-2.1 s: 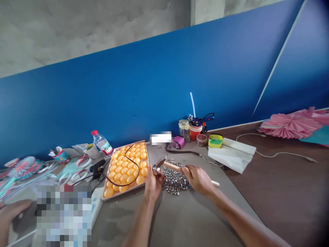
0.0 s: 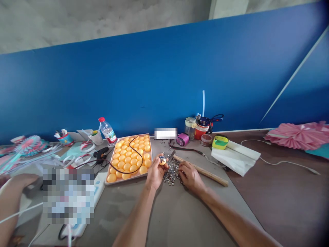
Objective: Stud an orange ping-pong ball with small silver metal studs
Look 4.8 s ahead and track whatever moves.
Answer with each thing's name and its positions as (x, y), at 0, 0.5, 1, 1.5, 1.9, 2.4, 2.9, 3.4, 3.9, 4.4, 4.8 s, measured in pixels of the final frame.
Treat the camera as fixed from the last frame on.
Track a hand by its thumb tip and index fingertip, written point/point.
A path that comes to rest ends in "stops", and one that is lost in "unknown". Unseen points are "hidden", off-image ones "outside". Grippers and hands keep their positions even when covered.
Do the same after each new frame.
left hand: (160, 157)/(163, 155) (162, 159)/(162, 155) (164, 161)/(163, 155) (166, 161)/(164, 155) (165, 161)/(164, 155) (164, 162)/(163, 156) (165, 162)/(164, 157) (166, 162)/(164, 156) (166, 162)/(162, 156) (167, 162)/(164, 156) (169, 163)/(166, 157)
right hand: (180, 171)/(178, 174) (185, 169)/(182, 169) (176, 156)/(175, 155) (176, 157)/(174, 155) (176, 158)/(175, 155) (177, 155)/(175, 154) (176, 158)/(175, 157) (176, 155)/(175, 155) (170, 157)/(170, 160) (170, 160)/(170, 160) (170, 161)/(171, 160)

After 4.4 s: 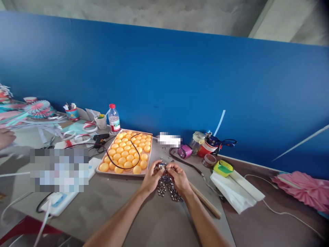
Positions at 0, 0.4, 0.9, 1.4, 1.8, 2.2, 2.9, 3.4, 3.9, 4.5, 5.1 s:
small silver stud: hidden hidden hidden hidden hidden hidden (171, 165) (166, 169) (166, 169) hidden hidden
right hand: (168, 168)/(168, 168) (168, 170)/(169, 169) (168, 171)/(170, 173) (171, 167)/(170, 169) (166, 174)/(166, 170) (166, 176)/(165, 174) (173, 168)/(173, 168) (168, 171)/(167, 169) (167, 171)/(167, 173) (167, 173)/(168, 174) (170, 169)/(168, 170)

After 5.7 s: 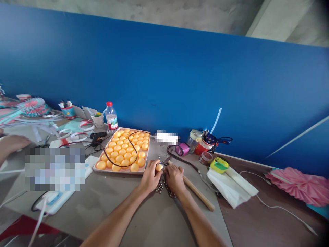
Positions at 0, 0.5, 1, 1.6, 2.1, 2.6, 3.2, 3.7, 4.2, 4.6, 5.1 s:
small silver stud: hidden (169, 163) (166, 165) (164, 167) hidden hidden hidden hidden hidden hidden hidden
right hand: (168, 170)/(166, 172) (170, 164)/(171, 166) (167, 166)/(166, 166) (165, 168)/(164, 170) (165, 170)/(165, 171) (165, 170)/(167, 172) (166, 168)/(165, 169) (166, 172)/(164, 175) (172, 164)/(171, 165) (169, 166)/(168, 164) (166, 168)/(166, 167)

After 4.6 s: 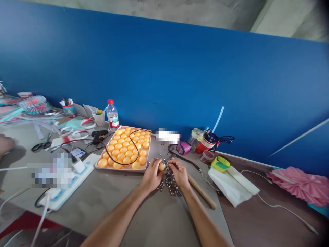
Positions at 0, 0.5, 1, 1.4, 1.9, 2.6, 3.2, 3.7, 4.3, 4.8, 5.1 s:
right hand: (170, 164)/(169, 162) (167, 166)/(167, 165) (166, 167)/(165, 166) (166, 166)/(166, 166) (167, 165)/(167, 166) (166, 166)/(167, 167) (166, 167)/(168, 168) (166, 166)/(168, 168) (166, 167)/(168, 169) (168, 165)/(167, 166) (166, 172)/(165, 171)

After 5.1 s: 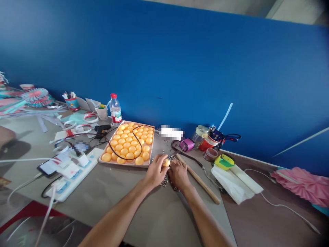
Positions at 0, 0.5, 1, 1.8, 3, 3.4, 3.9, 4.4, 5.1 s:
right hand: (169, 168)/(168, 167) (176, 161)/(173, 162) (175, 159)/(172, 158) (171, 160)/(171, 161) (170, 162)/(170, 164) (171, 161)/(171, 163) (173, 160)/(174, 162) (172, 161)/(173, 164) (170, 161)/(172, 164)

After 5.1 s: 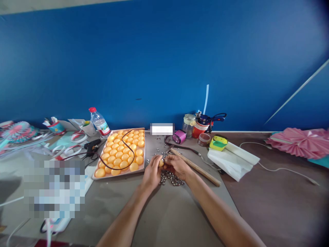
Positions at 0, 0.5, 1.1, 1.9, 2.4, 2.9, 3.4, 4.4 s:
left hand: (158, 166)/(163, 156) (158, 166)/(162, 156) (160, 167)/(162, 157) (158, 162)/(155, 153) (159, 162)/(156, 153) (160, 163)/(158, 155) stops
right hand: (162, 160)/(166, 161) (161, 160)/(165, 163) (161, 159)/(166, 162) (159, 169)/(158, 159) (159, 167)/(159, 165) (167, 160)/(165, 160) stops

